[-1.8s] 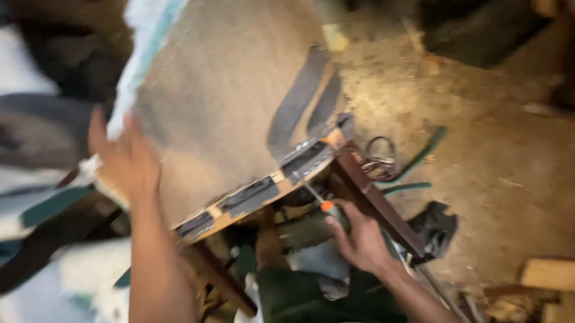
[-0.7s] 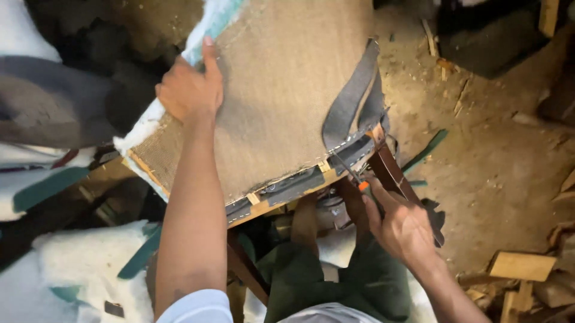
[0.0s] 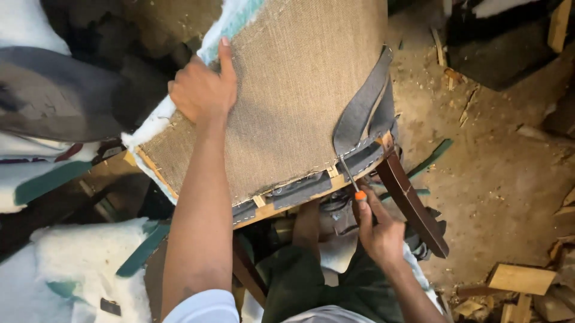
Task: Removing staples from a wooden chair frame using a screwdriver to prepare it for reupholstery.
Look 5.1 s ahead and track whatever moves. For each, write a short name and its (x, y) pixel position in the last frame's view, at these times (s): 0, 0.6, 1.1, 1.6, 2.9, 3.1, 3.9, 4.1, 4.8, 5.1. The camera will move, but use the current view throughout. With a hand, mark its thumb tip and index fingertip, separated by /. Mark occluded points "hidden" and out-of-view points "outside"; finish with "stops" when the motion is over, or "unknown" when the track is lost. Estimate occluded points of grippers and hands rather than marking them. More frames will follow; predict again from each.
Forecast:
left hand: (224, 41)/(211, 80) (223, 42)/(210, 85) (222, 41)/(209, 82) (223, 42)/(204, 74) (222, 42)/(210, 84) (222, 41)/(209, 84) (223, 38)/(211, 83) (221, 44)/(204, 75) (219, 42)/(204, 82) (219, 43)/(198, 72)
right hand: (363, 205)/(366, 188) (350, 203)/(355, 190) (361, 207)/(347, 212) (362, 199)/(356, 210) (364, 201)/(347, 207) (367, 200)/(349, 200) (355, 200)/(346, 198) (350, 200)/(352, 190) (363, 199)/(343, 204) (359, 199)/(341, 207)

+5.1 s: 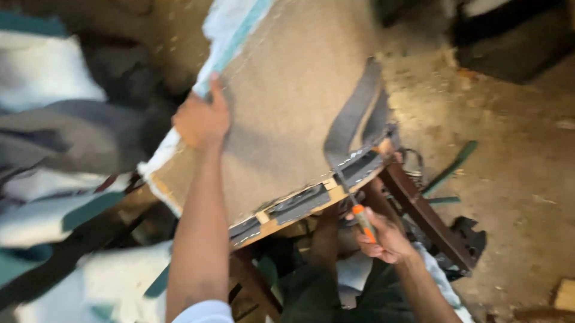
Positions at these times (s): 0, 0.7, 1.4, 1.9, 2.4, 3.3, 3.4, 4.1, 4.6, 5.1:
orange and grey screwdriver: (358, 210) (352, 205) (363, 205) (354, 207) (351, 204) (366, 195) (366, 195) (360, 197) (351, 203) (364, 201)
left hand: (215, 77)/(202, 103) (215, 77)/(208, 105) (213, 77)/(209, 113) (213, 76)/(209, 111) stops
right hand: (366, 210)/(348, 219) (352, 210)/(348, 205) (370, 209)/(355, 210) (357, 211)/(346, 214) (352, 207)/(345, 211) (360, 203)/(370, 193) (362, 202)/(372, 192) (357, 204)/(361, 205) (360, 201)/(343, 214) (369, 205)/(360, 207)

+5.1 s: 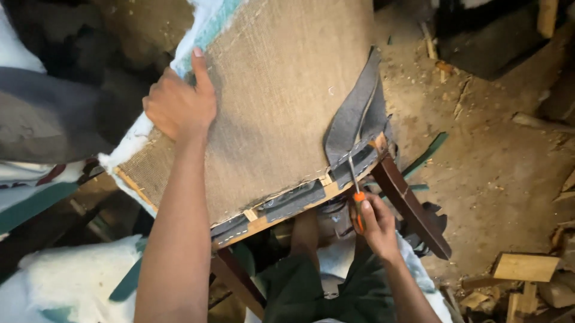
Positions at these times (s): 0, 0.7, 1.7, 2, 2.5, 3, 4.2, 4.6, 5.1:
right hand: (365, 202)/(354, 203) (369, 200)/(370, 225) (367, 197)/(354, 219) (356, 195)/(351, 220) (353, 195)/(343, 214) (361, 196)/(347, 217) (359, 198)/(363, 198) (352, 203)/(362, 192) (348, 206)/(361, 192)

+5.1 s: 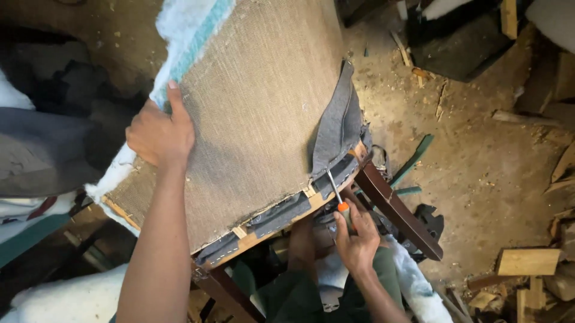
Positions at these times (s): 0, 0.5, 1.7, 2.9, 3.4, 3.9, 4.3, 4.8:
orange and grey screwdriver: (343, 207) (335, 206) (430, 199) (434, 201) (409, 230) (324, 244) (294, 246) (292, 248)
burlap-covered wooden chair: (246, 129) (246, 130) (255, 120) (252, 143) (244, 173) (238, 193) (231, 189) (233, 188)
long grey fabric strip: (332, 118) (332, 118) (351, 92) (324, 82) stops
left hand: (169, 85)/(168, 126) (173, 86)/(167, 116) (359, 102)/(351, 95) (294, 233)/(283, 216) (282, 244)/(269, 236) (277, 245)/(261, 240) (273, 242)/(259, 236) (275, 242)/(263, 236)
right hand: (336, 216)/(349, 201) (342, 206)/(325, 211) (426, 202)/(422, 215) (405, 213)/(411, 209) (388, 242)/(401, 237) (322, 263)/(332, 239) (299, 257)/(299, 245) (298, 260)/(298, 244)

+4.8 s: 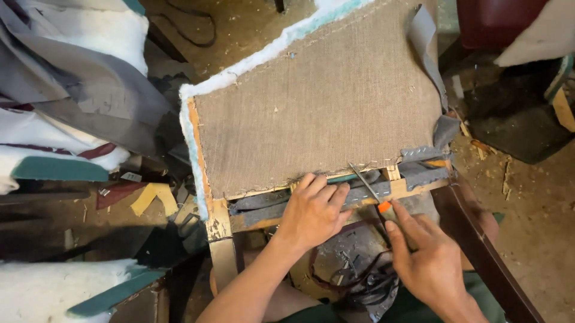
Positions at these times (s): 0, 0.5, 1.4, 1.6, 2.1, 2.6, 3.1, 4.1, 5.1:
orange and grey screwdriver: (385, 206) (384, 218) (513, 220) (521, 201) (492, 185) (487, 188) (470, 200) (454, 197) (463, 207)
burlap-covered wooden chair: (332, 106) (320, 113) (343, 101) (336, 104) (336, 104) (348, 112) (339, 113) stops
left hand: (353, 210)/(345, 186) (332, 194)/(341, 195) (404, 181)/(394, 170) (474, 154)/(445, 126) (416, 31)/(382, 22) outside/(353, 22) outside/(344, 25) outside/(340, 14) outside/(354, 27)
right hand: (390, 227)/(395, 200) (395, 222)/(375, 234) (530, 251)/(533, 231) (540, 226)/(533, 205) (509, 206)/(499, 183) (508, 215)/(495, 179) (478, 221)/(475, 195) (446, 217)/(464, 192) (469, 234)/(482, 216)

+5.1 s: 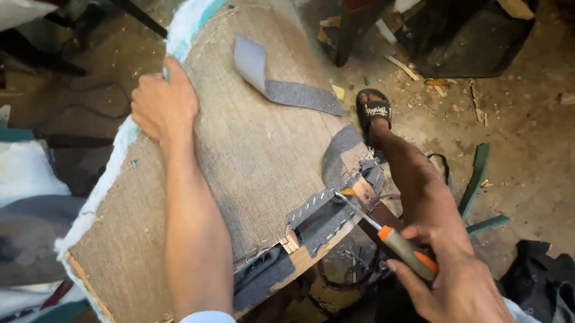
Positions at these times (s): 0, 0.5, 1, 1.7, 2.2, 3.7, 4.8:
orange and grey screwdriver: (385, 233) (382, 228) (386, 231) (356, 248) (354, 241) (392, 225) (365, 234)
left hand: (163, 58)/(181, 96) (164, 57)/(180, 96) (165, 57)/(180, 97) (168, 61)/(170, 86) (166, 60)/(166, 84) (171, 59)/(168, 88) (166, 57)/(171, 90)
right hand: (397, 267)/(408, 236) (397, 249)/(392, 223) (403, 255)/(393, 219) (365, 266)/(364, 243) (365, 251)/(345, 258) (409, 256)/(405, 226) (373, 252)/(360, 269)

